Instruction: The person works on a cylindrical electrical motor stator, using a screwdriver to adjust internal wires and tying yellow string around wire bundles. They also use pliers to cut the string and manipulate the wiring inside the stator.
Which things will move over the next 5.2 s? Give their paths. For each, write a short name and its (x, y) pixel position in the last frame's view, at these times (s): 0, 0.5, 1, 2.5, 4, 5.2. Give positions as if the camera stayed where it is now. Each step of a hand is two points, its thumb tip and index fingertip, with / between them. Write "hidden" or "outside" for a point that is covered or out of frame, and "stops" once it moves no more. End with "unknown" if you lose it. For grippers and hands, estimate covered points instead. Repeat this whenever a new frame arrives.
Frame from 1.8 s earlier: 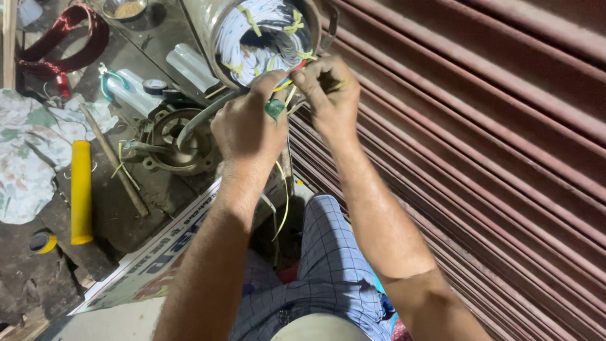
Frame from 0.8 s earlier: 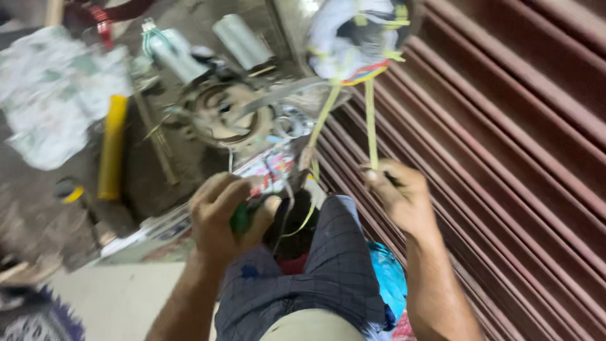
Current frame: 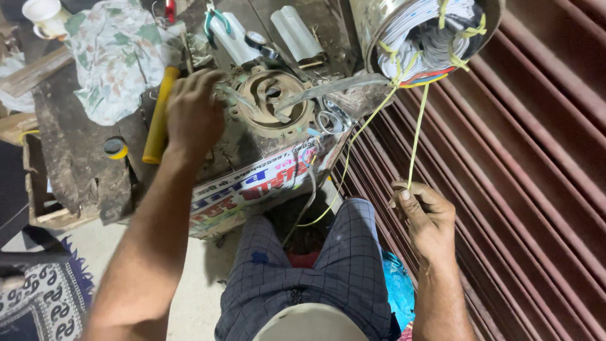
long yellow string: (371, 117) (369, 117) (371, 114) (372, 112) (413, 130) (426, 125)
left hand: (214, 103)/(224, 78) (218, 88)/(217, 78) (236, 92)/(232, 79) (288, 70)/(284, 63) (385, 213)/(386, 199) (408, 148)/(398, 144)
right hand: (401, 192)/(395, 184) (403, 202)/(396, 194) (399, 206)/(392, 197) (417, 203)/(411, 192) (441, 135)/(425, 146) (428, 151)/(434, 124)

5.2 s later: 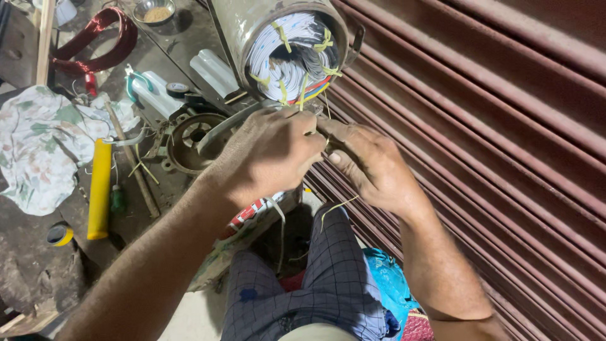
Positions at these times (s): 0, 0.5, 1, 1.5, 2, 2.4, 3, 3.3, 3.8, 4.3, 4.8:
long yellow string: (322, 131) (329, 119) (335, 128) (327, 112) (323, 110) (322, 102) (325, 97) (327, 98) (341, 122) (329, 175) (307, 102)
left hand: (317, 155)/(308, 153) (324, 135)/(318, 117) (310, 120)/(314, 115) (308, 122)/(315, 113) (305, 119)/(307, 111) (302, 89)/(310, 83) (264, 60)/(266, 59) (273, 100)/(277, 75) (311, 132)/(307, 132) (327, 111)/(318, 119) (273, 138)/(285, 125)
right hand: (330, 154)/(325, 129) (332, 128)/(343, 125) (335, 129)/(341, 97) (310, 60)/(318, 15) (316, 55)/(318, 22) (329, 79)/(334, 39) (356, 116)/(355, 108) (343, 119)/(347, 118) (368, 152)/(363, 151) (324, 136)/(330, 131) (319, 122)/(329, 122)

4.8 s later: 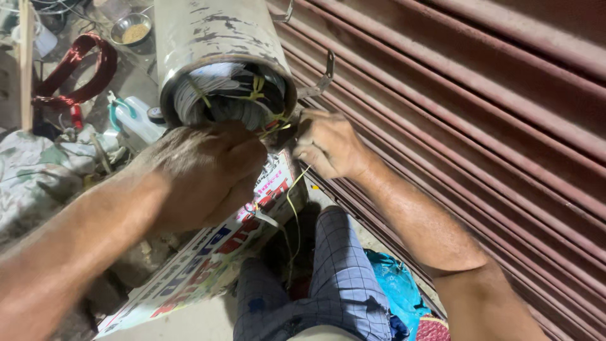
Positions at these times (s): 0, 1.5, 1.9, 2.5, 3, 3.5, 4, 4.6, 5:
long yellow string: (279, 129) (275, 174) (284, 190) (266, 134) (277, 150) (257, 143) (284, 144) (257, 157) (251, 159)
large metal scissors: (251, 164) (251, 164) (251, 164) (251, 164) (251, 164) (251, 164) (251, 164) (255, 152) (334, 203)
left hand: (243, 176)/(256, 159) (270, 179)/(266, 171) (275, 180)/(266, 181) (228, 160)/(235, 160) (280, 207)/(293, 211) (244, 202)/(250, 200) (282, 286)/(294, 264) (244, 278)/(245, 266) (260, 203)/(244, 168)
right hand: (296, 147)/(308, 145) (285, 179)/(284, 171) (285, 144)/(257, 122) (325, 118)/(337, 128) (351, 145)/(341, 153) (326, 109)/(337, 120) (316, 152)/(314, 153) (274, 169)/(271, 150) (334, 225)/(340, 221)

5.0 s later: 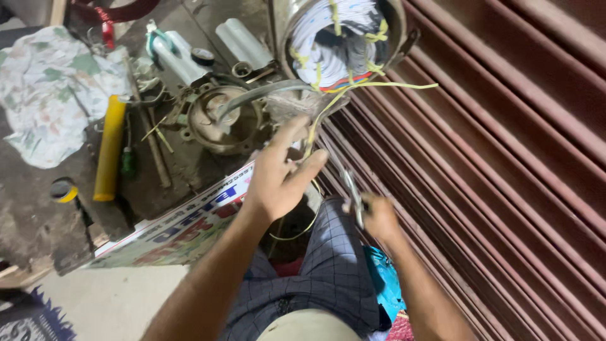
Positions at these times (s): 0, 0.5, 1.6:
long yellow string: (324, 112) (359, 94) (340, 114)
large metal scissors: (349, 188) (430, 207) (378, 184)
left hand: (323, 154)/(310, 120) (384, 99)/(392, 105) (339, 132)/(336, 148)
right hand: (346, 207)/(351, 205) (422, 259)/(395, 238) (403, 232)/(376, 215)

